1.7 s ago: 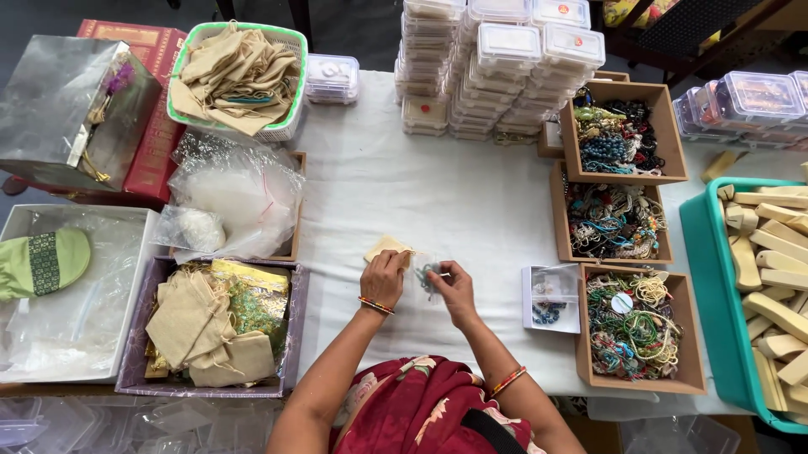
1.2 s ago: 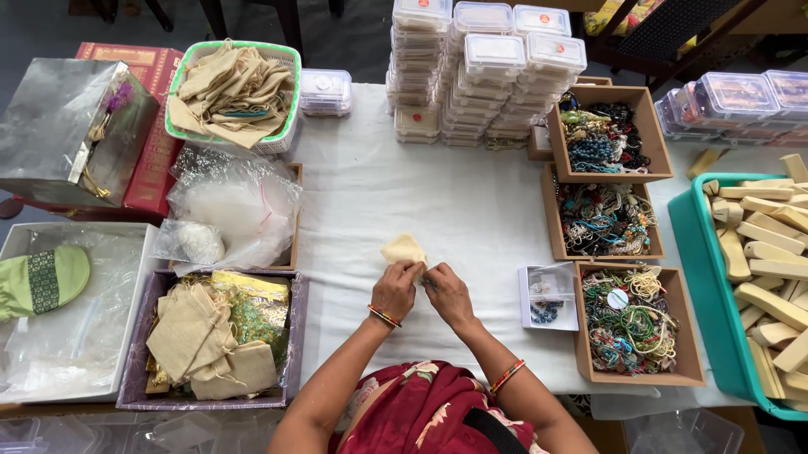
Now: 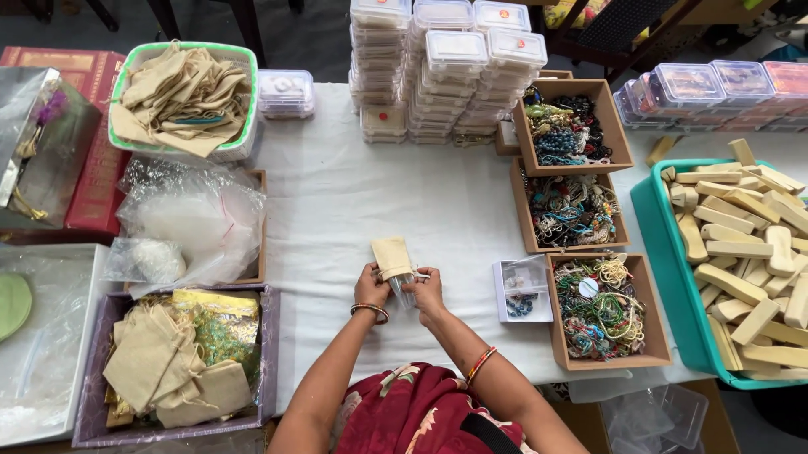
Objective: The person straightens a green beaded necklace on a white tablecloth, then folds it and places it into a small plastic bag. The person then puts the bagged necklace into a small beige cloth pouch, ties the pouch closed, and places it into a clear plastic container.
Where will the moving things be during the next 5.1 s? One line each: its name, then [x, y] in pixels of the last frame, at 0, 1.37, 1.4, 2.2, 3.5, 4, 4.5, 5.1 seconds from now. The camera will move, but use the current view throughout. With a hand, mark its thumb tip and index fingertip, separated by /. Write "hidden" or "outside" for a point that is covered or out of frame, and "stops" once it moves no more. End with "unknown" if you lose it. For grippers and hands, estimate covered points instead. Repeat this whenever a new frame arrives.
left hand: [391, 279]/[383, 265] [392, 284]/[372, 249] [392, 283]/[370, 249] [387, 283]/[389, 263] [380, 279]/[383, 274] [381, 278]/[368, 269] [362, 279]/[362, 275] [384, 271]/[379, 251]
right hand: [401, 285]/[418, 269] [400, 280]/[397, 276] [400, 280]/[397, 275] [402, 284]/[400, 267] [403, 275]/[402, 267] [410, 277]/[414, 270] [422, 274]/[421, 271] [397, 273]/[400, 264]

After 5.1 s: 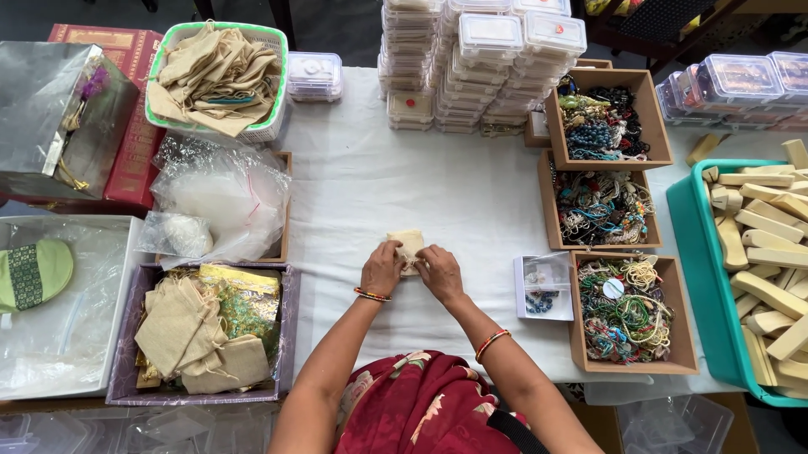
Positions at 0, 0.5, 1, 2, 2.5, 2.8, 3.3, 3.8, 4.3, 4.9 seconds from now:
left hand: [402, 262]/[399, 241] [408, 264]/[406, 251] [405, 257]/[401, 256] [405, 262]/[406, 256] [403, 279]/[407, 263] [409, 282]/[407, 261] [408, 274]/[406, 256] [396, 271]/[400, 268] [397, 248]/[393, 243] [408, 263]/[402, 256]
right hand: [416, 264]/[419, 256] [415, 260]/[417, 257] [412, 272]/[406, 267] [420, 266]/[422, 264] [429, 268]/[421, 262] [423, 270]/[419, 259] [421, 266]/[413, 256] [418, 268]/[412, 265] [409, 250]/[408, 240] [414, 264]/[414, 252]

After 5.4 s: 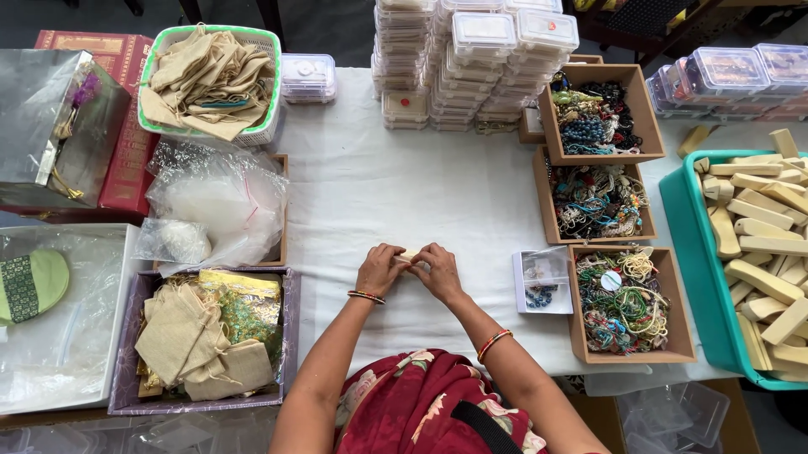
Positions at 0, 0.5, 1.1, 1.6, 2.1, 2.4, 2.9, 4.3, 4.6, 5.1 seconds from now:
small beige cloth pouch: [407, 261] [408, 262] [406, 265] [408, 266] [400, 274] [412, 265] [411, 270] [413, 277] [411, 282] [414, 276]
left hand: [408, 262]/[401, 254] [405, 258]/[398, 249] [401, 256]/[396, 255] [403, 263]/[399, 247] [395, 257]/[387, 248] [404, 251]/[410, 250] [412, 270]/[408, 256] [414, 288]/[420, 277] [411, 291]/[402, 286] [415, 285]/[400, 282]
right hand: [409, 269]/[413, 262] [411, 259]/[413, 257] [407, 268]/[414, 257] [409, 274]/[409, 255] [404, 285]/[397, 266] [411, 276]/[409, 265] [418, 264]/[423, 252] [418, 260]/[423, 259] [410, 262]/[413, 252] [408, 249]/[417, 263]

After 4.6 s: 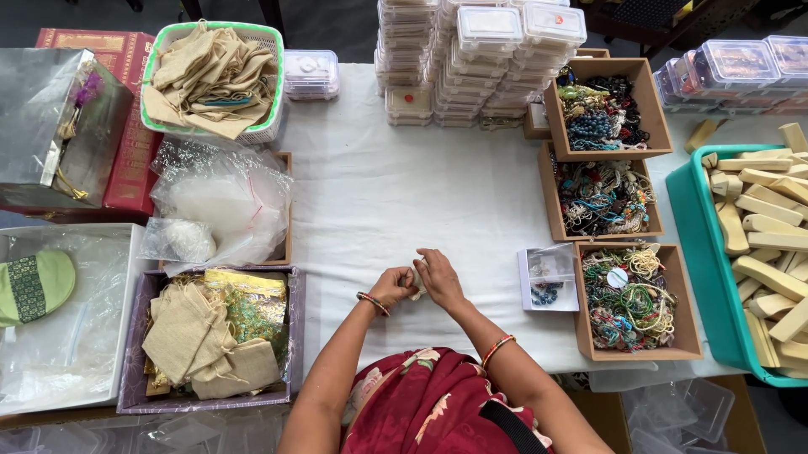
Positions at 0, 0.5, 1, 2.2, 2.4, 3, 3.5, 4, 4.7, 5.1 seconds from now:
small beige cloth pouch: [417, 282] [420, 276] [403, 286] [416, 281] [420, 279] [417, 270] [406, 266] [414, 263] [416, 266] [444, 240]
clear plastic container with red sticker: hidden hidden hidden hidden hidden hidden hidden hidden [187, 356] [382, 250]
left hand: [417, 291]/[408, 287] [421, 285]/[405, 282] [401, 279]/[412, 272] [404, 270]/[403, 266] [405, 276]/[415, 275] [414, 274]/[411, 268] [394, 266]/[391, 273] [194, 414]/[147, 427] [166, 390]/[154, 374] [396, 283]/[369, 245]
right hand: [416, 262]/[418, 253] [413, 249]/[423, 263] [417, 291]/[412, 276] [431, 259]/[432, 253] [428, 258]/[429, 258] [414, 282]/[413, 259] [409, 266]/[408, 248] [417, 262]/[416, 249] [424, 260]/[420, 252] [452, 248]/[446, 247]

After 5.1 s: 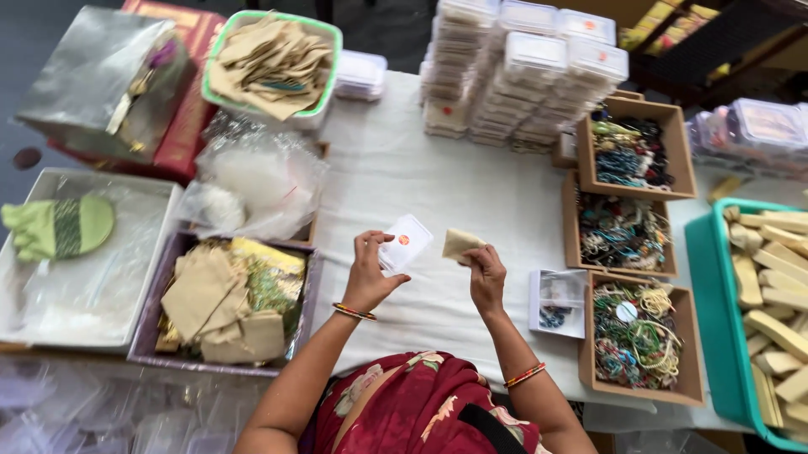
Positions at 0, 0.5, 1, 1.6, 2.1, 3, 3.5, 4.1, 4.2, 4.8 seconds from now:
small beige cloth pouch: [462, 245] [484, 231] [431, 268] [423, 271] [422, 274] hidden hidden hidden hidden hidden
clear plastic container with red sticker: [403, 243] [448, 278] [429, 266] [421, 268] [423, 270] [430, 263] [427, 264] [431, 264] [434, 242] [449, 98]
left hand: [411, 277]/[391, 236] [429, 296]/[424, 252] [410, 290]/[411, 241] [418, 279]/[422, 263] [419, 281]/[419, 263] [425, 288]/[421, 250] [413, 290]/[421, 271] [419, 296]/[409, 245] [419, 295]/[403, 245] [419, 299]/[405, 257]
right hand: [469, 254]/[463, 251] [478, 243]/[480, 240] [440, 265]/[436, 266] [429, 274]/[437, 263] [439, 273]/[435, 271] [430, 300]/[431, 282] [436, 290]/[436, 264] [429, 285]/[427, 271] [437, 258]/[432, 252] [448, 123]/[445, 121]

